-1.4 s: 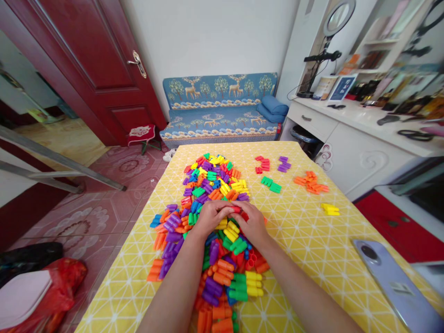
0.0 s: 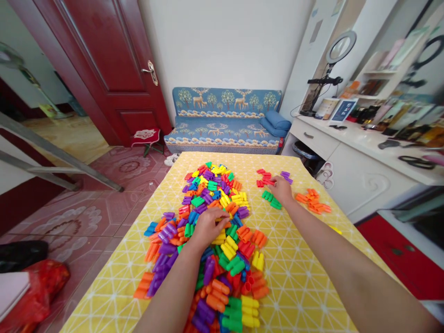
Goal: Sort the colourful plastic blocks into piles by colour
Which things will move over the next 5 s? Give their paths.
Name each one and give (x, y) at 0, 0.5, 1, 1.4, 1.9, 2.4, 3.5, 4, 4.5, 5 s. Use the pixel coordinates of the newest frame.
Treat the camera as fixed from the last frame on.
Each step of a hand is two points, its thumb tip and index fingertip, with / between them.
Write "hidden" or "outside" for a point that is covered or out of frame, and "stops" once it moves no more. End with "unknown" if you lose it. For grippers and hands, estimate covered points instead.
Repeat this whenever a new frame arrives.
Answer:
orange plastic block: (232, 209) (232, 209) (230, 211) (228, 212) (225, 215) (304, 189) (312, 198) (312, 198) (312, 198) hidden
purple plastic block: (243, 213) (243, 213) (243, 213) (243, 213) (243, 213) (243, 213) (243, 213) (242, 214) (259, 200) (284, 174)
left hand: (228, 219)/(231, 219) (228, 219)/(231, 219) (228, 219)/(231, 219) (229, 216)/(226, 200) (230, 218)/(226, 200) (228, 216)/(230, 208) (229, 217)/(232, 217) stops
right hand: (270, 185)/(270, 182) (264, 180)/(260, 178) (240, 204)/(237, 199) (235, 213)/(231, 210) (227, 223)/(224, 214) (299, 191)/(300, 187) (251, 219)/(243, 207) (243, 219)/(239, 208) (256, 204)/(259, 197) (285, 178)/(286, 175)

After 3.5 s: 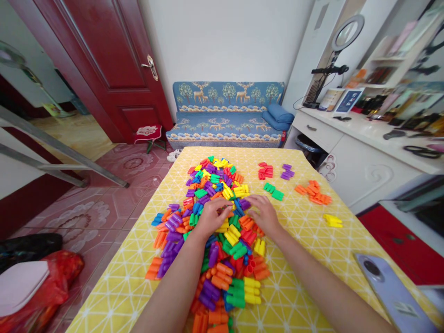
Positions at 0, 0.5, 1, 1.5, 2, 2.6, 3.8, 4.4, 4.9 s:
purple plastic block: (244, 203) (244, 205) (261, 192) (286, 167) (280, 170) stops
yellow plastic block: hidden hidden hidden (239, 191) (239, 191) (239, 191) (240, 218) (324, 214) (320, 212)
right hand: (252, 209)/(245, 198) (245, 210)/(241, 199) (258, 196)/(261, 189) (287, 171)/(288, 167) (281, 172)/(280, 170) (240, 200)/(233, 188) (238, 224)/(246, 221) (320, 214)/(324, 209) (314, 211)/(317, 205)

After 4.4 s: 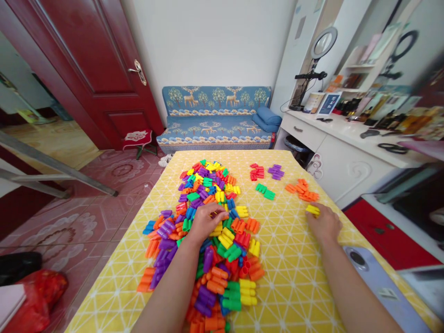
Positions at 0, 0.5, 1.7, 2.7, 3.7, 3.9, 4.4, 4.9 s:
orange plastic block: (253, 226) (253, 226) (278, 198) hidden (300, 185) (300, 185) (300, 185) hidden
yellow plastic block: (242, 212) (242, 212) (242, 212) (242, 212) (237, 209) (245, 209) (260, 214) (299, 216)
right hand: (309, 211)/(312, 205) (304, 208)/(306, 202) (276, 201)/(279, 196) (303, 179)/(301, 178) (240, 209)/(237, 206) (247, 206)/(245, 204) (257, 216)/(253, 209) (302, 219)/(293, 213)

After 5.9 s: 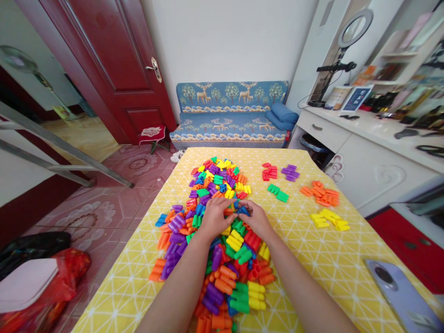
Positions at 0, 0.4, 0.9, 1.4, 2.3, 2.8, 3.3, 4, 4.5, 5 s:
blue plastic block: (243, 210) (252, 205) (265, 214) (292, 226) (290, 225) (290, 225) (290, 225) (293, 231) (292, 239) (290, 227)
blue plastic block: (237, 204) (237, 204) (237, 204) (237, 204) (238, 208) (241, 208) (289, 211) (290, 222) (291, 232) (288, 222)
left hand: (235, 215)/(237, 201) (233, 214)/(237, 212) (233, 214)/(237, 212) (233, 214)/(236, 212) (232, 215)/(236, 203) (233, 216)/(236, 206) (233, 215)/(236, 209) stops
right hand: (240, 215)/(238, 204) (251, 206)/(253, 203) (264, 216)/(263, 211) (290, 224)/(287, 223) (239, 214)/(234, 202) (241, 210)/(235, 204) (288, 204)/(286, 204) (281, 225)/(285, 230) (282, 233)/(287, 216) (286, 225)/(282, 215)

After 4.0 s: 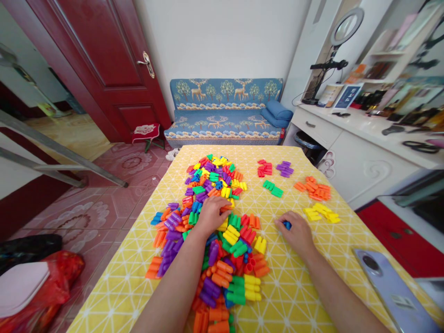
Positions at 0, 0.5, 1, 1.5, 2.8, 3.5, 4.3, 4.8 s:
blue plastic block: (284, 217) (285, 226) (282, 217) (283, 215) (284, 222) stops
left hand: (230, 212)/(232, 206) (230, 212)/(232, 206) (230, 212)/(232, 206) (230, 212)/(232, 207) (230, 212)/(232, 207) (227, 208)/(231, 204) (218, 203)/(223, 193) (223, 210)/(227, 199)
right hand: (276, 220)/(279, 224) (276, 227)/(281, 211) (280, 220)/(277, 210) (282, 224)/(280, 204) (304, 211)/(303, 205) (259, 214)/(253, 209) (228, 205)/(224, 197) (231, 208)/(227, 200)

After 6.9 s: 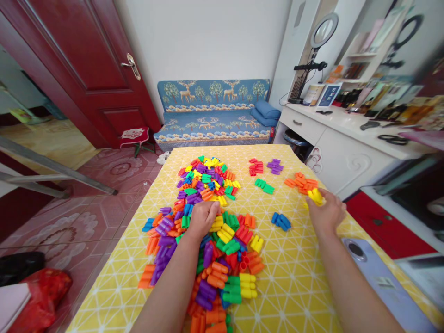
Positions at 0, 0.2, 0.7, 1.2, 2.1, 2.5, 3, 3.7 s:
yellow plastic block: (315, 195) (312, 202) stops
orange plastic block: hidden hidden hidden hidden (223, 211) (238, 204) (313, 184) (311, 185)
left hand: (217, 202)/(220, 215) (218, 202)/(220, 215) (221, 205)/(220, 207) (218, 211)/(224, 204) (228, 215)/(227, 201) (230, 213)/(229, 208) (217, 205)/(212, 186) (213, 206)/(214, 203)
right hand: (307, 197)/(316, 190) (307, 202)/(313, 197) (310, 205)/(313, 202) (309, 201)/(314, 195) (225, 214)/(224, 199) (243, 205)/(243, 201) (318, 172)/(315, 174) (276, 194)/(274, 191)

